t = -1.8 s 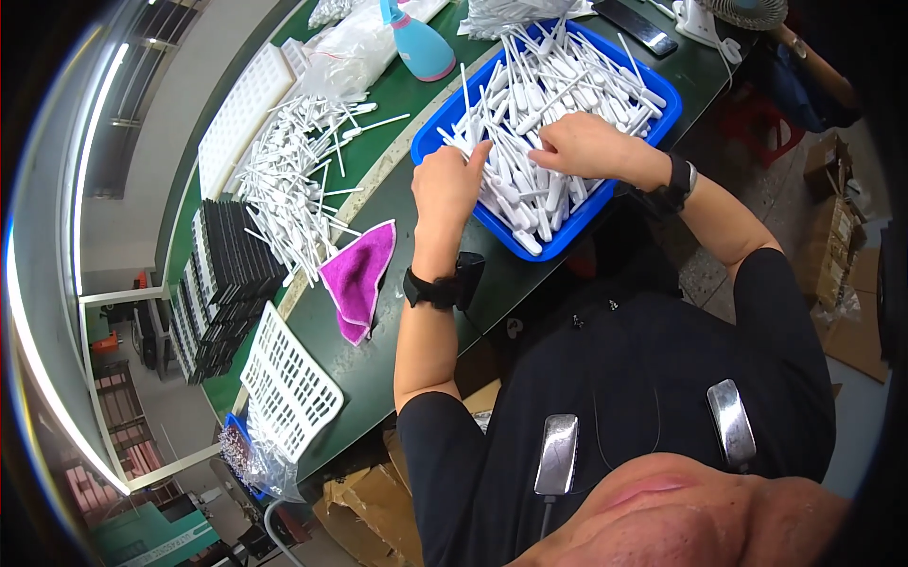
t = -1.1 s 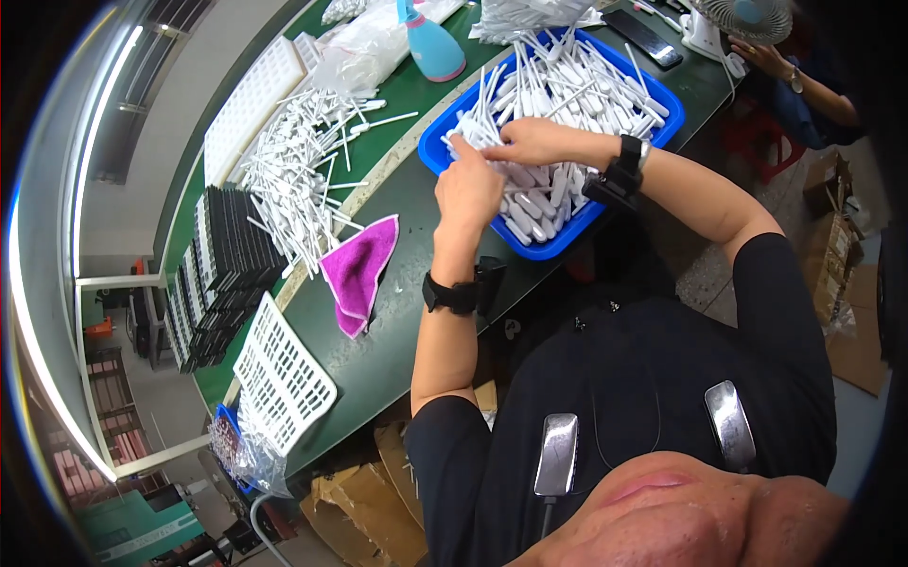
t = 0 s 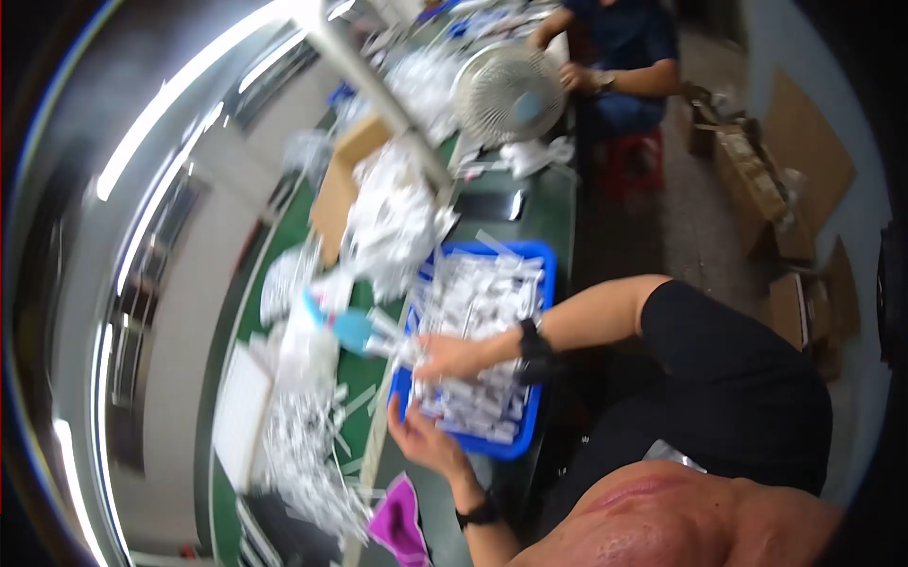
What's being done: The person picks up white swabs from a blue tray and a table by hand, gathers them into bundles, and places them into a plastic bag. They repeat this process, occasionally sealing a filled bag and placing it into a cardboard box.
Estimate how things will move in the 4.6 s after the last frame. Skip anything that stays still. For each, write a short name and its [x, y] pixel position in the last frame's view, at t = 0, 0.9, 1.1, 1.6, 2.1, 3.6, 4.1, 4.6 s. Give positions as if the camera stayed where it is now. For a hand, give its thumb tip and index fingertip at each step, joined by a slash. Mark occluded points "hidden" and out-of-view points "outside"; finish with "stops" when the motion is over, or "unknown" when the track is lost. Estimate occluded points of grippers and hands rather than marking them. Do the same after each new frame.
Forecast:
bundle of white swabs: [400, 347] [426, 362] [425, 368] [441, 356] [310, 269] [387, 169] hidden hidden
left hand: [410, 407]/[395, 397] [456, 356]/[413, 343] [448, 354]/[430, 340] [459, 349]/[453, 350] [339, 240]/[334, 235] [404, 197]/[409, 185] [343, 238]/[342, 222] [429, 351]/[428, 343]
right hand: [418, 382]/[404, 360] [421, 382]/[399, 344] [421, 386]/[400, 347] [446, 258]/[435, 225] [426, 152]/[449, 118] [395, 133]/[402, 135] [390, 142]/[392, 145] [379, 125]/[383, 125]

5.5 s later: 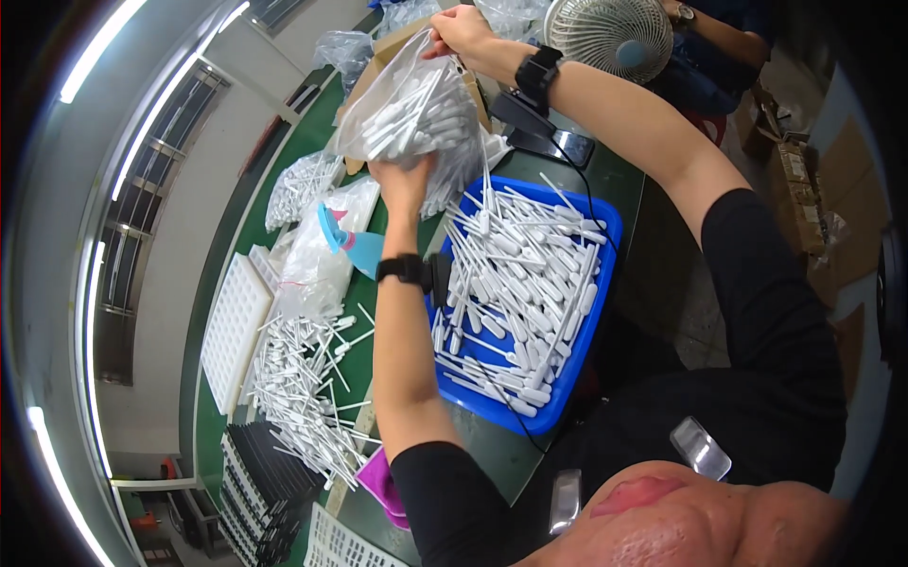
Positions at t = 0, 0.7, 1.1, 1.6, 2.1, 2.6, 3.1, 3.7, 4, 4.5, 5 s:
clear plastic bag of white swabs: [418, 116] [449, 93] [444, 122] [459, 168] stops
bundle of white swabs: hidden hidden hidden hidden [477, 248] [453, 270] [443, 288] [437, 272] [447, 280] [436, 303] [466, 300]
left hand: [427, 156]/[375, 139] [430, 111]/[398, 102] [414, 140]/[387, 119] [481, 322]/[488, 317] [472, 281]/[459, 279] [481, 262]/[479, 272] [456, 278]/[455, 274] [471, 275]/[459, 268] [480, 277]/[466, 267] [436, 284]/[417, 279] [491, 297]/[459, 279]
right hand: [432, 16]/[428, 21] [491, 15]/[489, 15] [482, 33]/[479, 35] [547, 219]/[555, 208] [504, 242]/[514, 218] [494, 300]/[486, 274] [492, 319]/[468, 273] [435, 256]/[414, 250] [440, 273]/[422, 270] [487, 326]/[455, 271] [483, 327]/[458, 283]

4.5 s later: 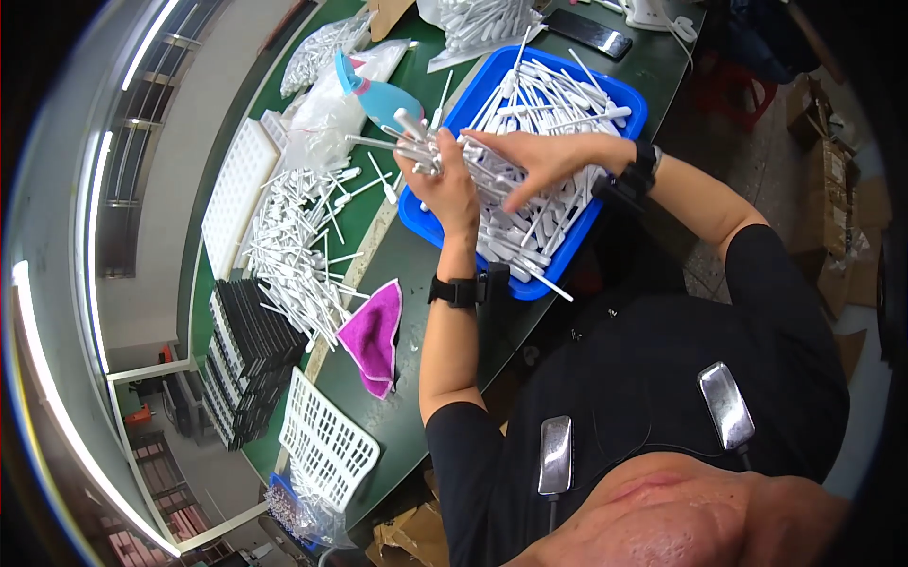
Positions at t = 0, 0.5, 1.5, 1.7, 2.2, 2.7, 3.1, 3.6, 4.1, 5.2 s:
bundle of white swabs: [443, 157] [474, 160] [447, 168] [443, 170] [418, 146] [421, 136] [431, 131] [432, 149] [472, 153] [383, 127]
left hand: [444, 135]/[426, 130] [500, 155]/[469, 134] [451, 147]/[461, 149] [449, 150]/[463, 153] [397, 123]/[412, 129] [425, 112]/[432, 120] [441, 112]/[446, 114] [404, 109]/[423, 120] [465, 112]/[474, 121] [344, 96]/[356, 99]
right hand: [493, 188]/[467, 132] [489, 193]/[469, 149] [482, 128]/[471, 109] [483, 117]/[472, 88] [483, 125]/[468, 120] [462, 157]/[441, 131] [465, 175]/[440, 125] [489, 138]/[476, 146] [507, 130]/[497, 133] [516, 25]/[507, 14]

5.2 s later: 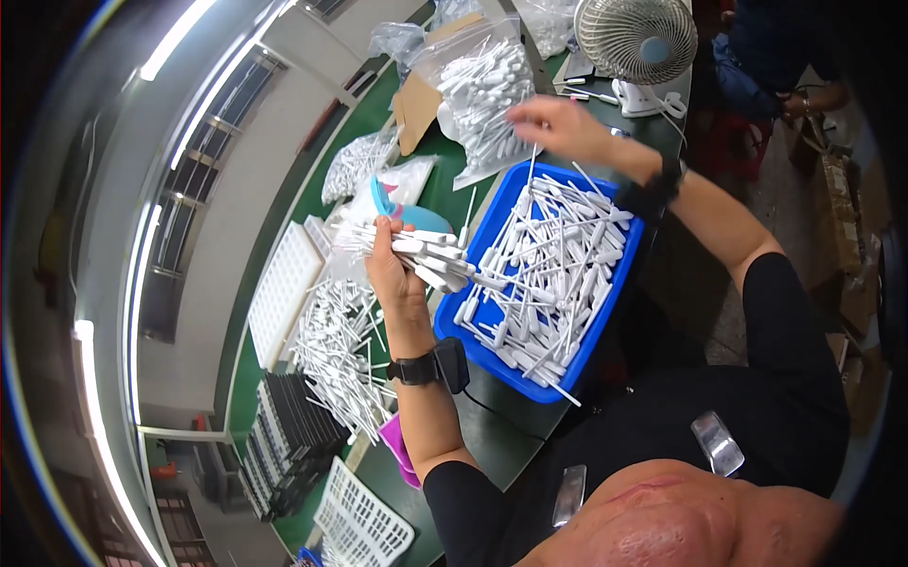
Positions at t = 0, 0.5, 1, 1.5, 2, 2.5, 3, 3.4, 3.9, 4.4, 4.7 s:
clear plastic bag of white swabs: [480, 95] [480, 95] [480, 95] [455, 96] [492, 95] [501, 98] [497, 95] [483, 95] stops
bundle of white swabs: [411, 249] [403, 131] [441, 131] [502, 34] [484, 66] [459, 62] [465, 67] hidden hidden hidden hidden
single white swab: hidden hidden hidden hidden hidden hidden hidden hidden [439, 69] [396, 26] [447, 58]
left hand: [376, 221]/[387, 224] [373, 103]/[389, 107] [404, 108]/[421, 108] [469, 19]/[482, 8] [450, 63]/[458, 48] [421, 68]/[428, 59] [425, 59]/[430, 58] [414, 67]/[422, 65] [404, 64]/[422, 72] [318, 48]/[360, 22] [374, 34]/[372, 42]
right hand: [517, 147]/[508, 134] [504, 95]/[486, 125] [487, 57]/[479, 43] [507, 81]/[495, 71] [533, 84]/[526, 76] [511, 61]/[506, 53] [501, 55]/[500, 49] [499, 61]/[498, 53] [496, 63]/[496, 55] [500, 61]/[500, 53] [491, 47]/[488, 39]

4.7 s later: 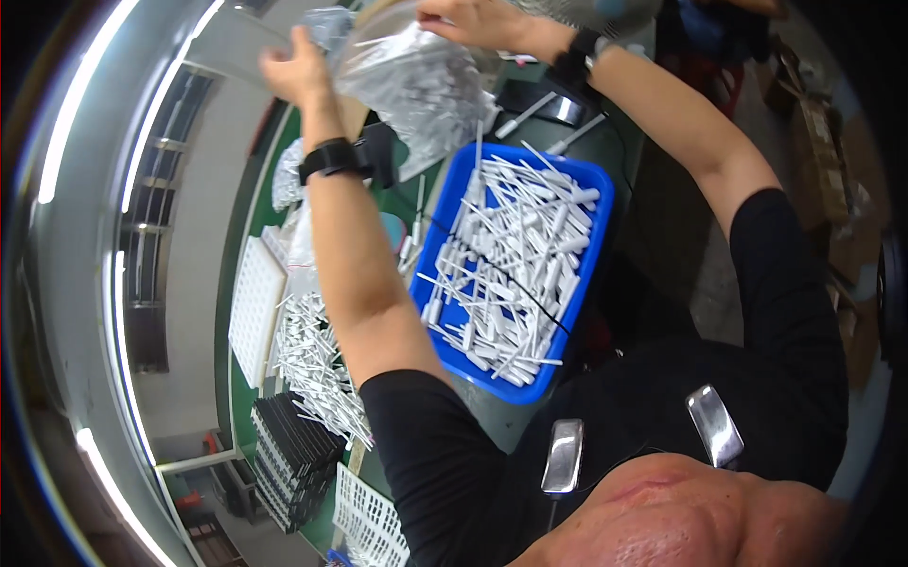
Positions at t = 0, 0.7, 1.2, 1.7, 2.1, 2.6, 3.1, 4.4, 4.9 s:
clear plastic bag of white swabs: [423, 85] [429, 84] [438, 112] [434, 91] stops
bundle of white swabs: hidden hidden [572, 124] [408, 275] [496, 352] [478, 320] [395, 291] [455, 224] [466, 221]
single white swab: [524, 116] [548, 106] [560, 134] hidden hidden hidden hidden hidden hidden
left hand: [293, 33]/[294, 41] [551, 121]/[547, 119] [551, 144]/[548, 140] [417, 301]/[414, 299] [504, 356]/[491, 358] [480, 340]/[467, 335] [418, 306]/[419, 310] [459, 243]/[465, 242] [469, 238]/[465, 233]
right hand: [424, 23]/[421, 15] [434, 9]/[434, 4] [440, 14]/[437, 7] [511, 168]/[508, 154] [573, 205]/[570, 194] [564, 183]/[555, 176] [554, 199]/[544, 187] [481, 208]/[489, 198] [478, 242]/[487, 239]

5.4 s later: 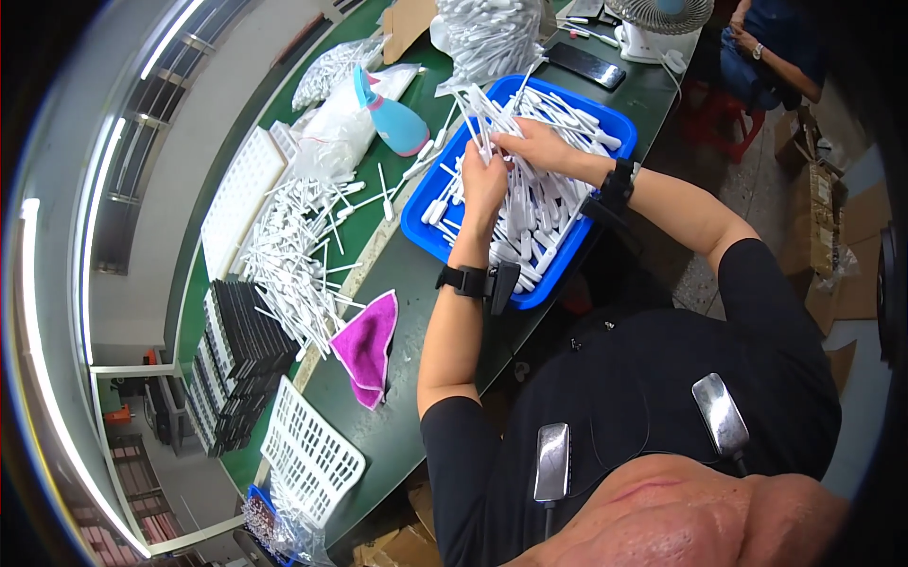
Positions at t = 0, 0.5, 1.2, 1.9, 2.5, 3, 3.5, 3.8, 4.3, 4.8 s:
bundle of white swabs: [485, 125] [494, 115] [496, 132] [487, 84] [491, 106] [517, 100] [510, 114] [501, 105] [415, 25] outside
single white swab: hidden hidden [394, 107] [459, 127] hidden hidden hidden hidden hidden hidden
left hand: [500, 155]/[498, 138] [509, 154]/[493, 128] [381, 107]/[393, 107] [474, 139]/[458, 120] [511, 114]/[488, 94] [486, 120]/[483, 111] [530, 149]/[512, 117] [516, 131]/[493, 109] [444, 49]/[438, 41] outside
right hand: [492, 138]/[496, 140] [491, 132]/[483, 135] [478, 149]/[474, 151] [483, 114]/[487, 83] [486, 151]/[483, 136] [497, 88]/[492, 95] [487, 105]/[481, 113] [477, 103]/[471, 113] [501, 17]/outside outside

